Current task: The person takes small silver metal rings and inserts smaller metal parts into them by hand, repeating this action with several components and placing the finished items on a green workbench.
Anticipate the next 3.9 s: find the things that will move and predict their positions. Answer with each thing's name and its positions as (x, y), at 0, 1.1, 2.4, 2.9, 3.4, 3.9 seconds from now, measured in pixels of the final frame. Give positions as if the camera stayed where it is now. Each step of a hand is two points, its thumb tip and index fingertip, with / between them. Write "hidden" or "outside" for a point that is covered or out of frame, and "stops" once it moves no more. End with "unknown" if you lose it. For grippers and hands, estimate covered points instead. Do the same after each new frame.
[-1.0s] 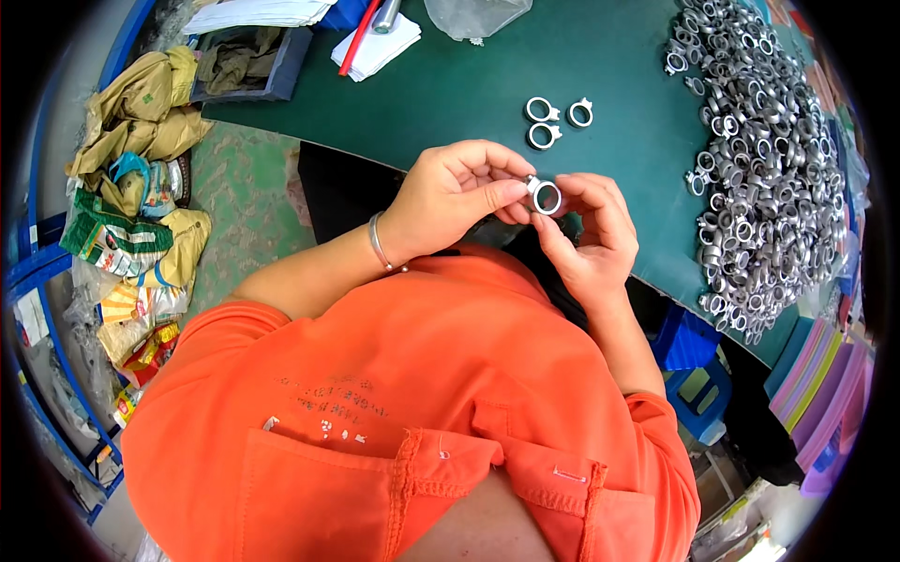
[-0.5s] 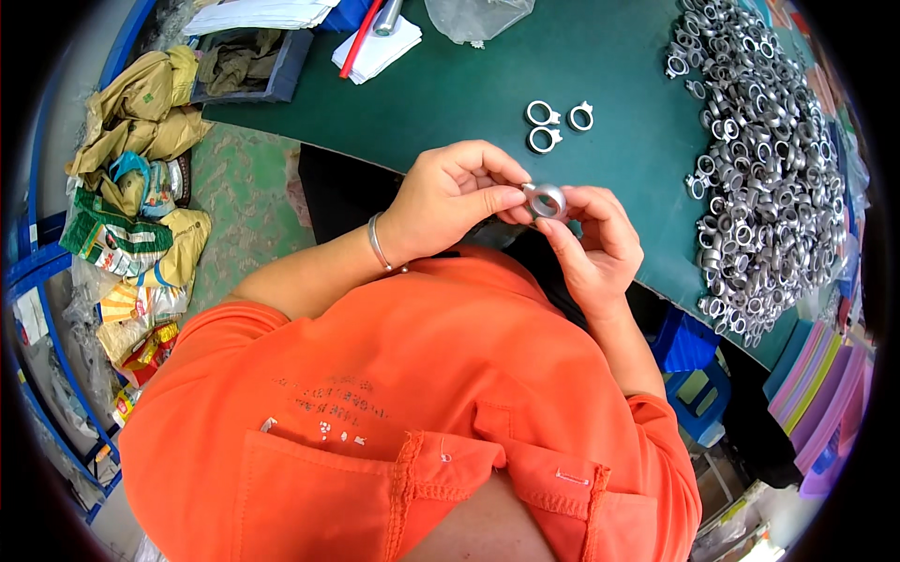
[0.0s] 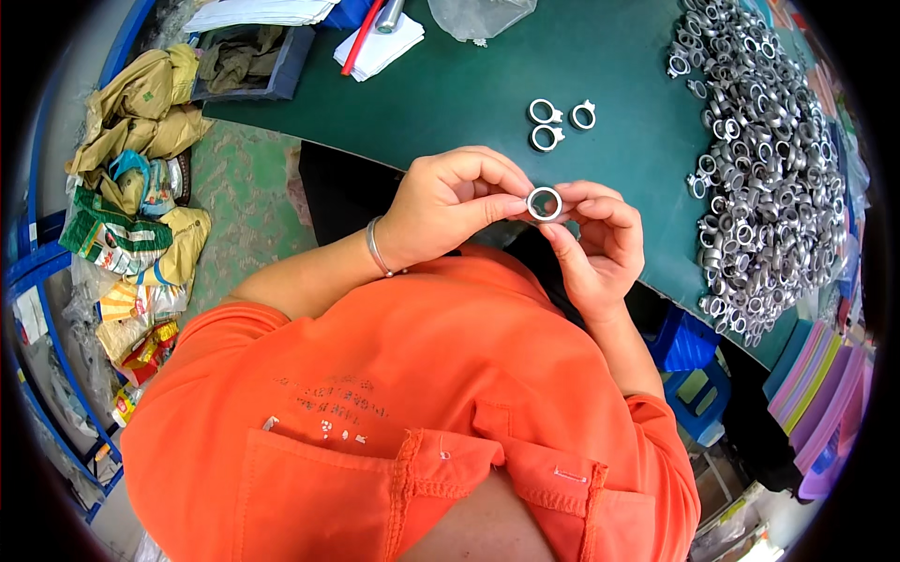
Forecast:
silver metal ring with tab: (544, 138) (532, 171) hidden hidden hidden hidden
silver metal ring with tab: (541, 111) (541, 111) (530, 179) (533, 194) hidden hidden
silver metal ring with tab: (582, 115) (582, 115) (582, 115) (582, 115) (585, 111) (541, 190)
left hand: (515, 204)/(526, 191) (512, 179)/(514, 168) (504, 171)/(511, 174) (508, 197)/(514, 184) (485, 221)/(495, 215) (523, 208)/(527, 196)
right hand: (544, 229)/(580, 203) (530, 191)/(541, 185) (536, 198)/(541, 184) (534, 210)/(547, 178) (584, 133)/(595, 117) (545, 208)/(562, 176)

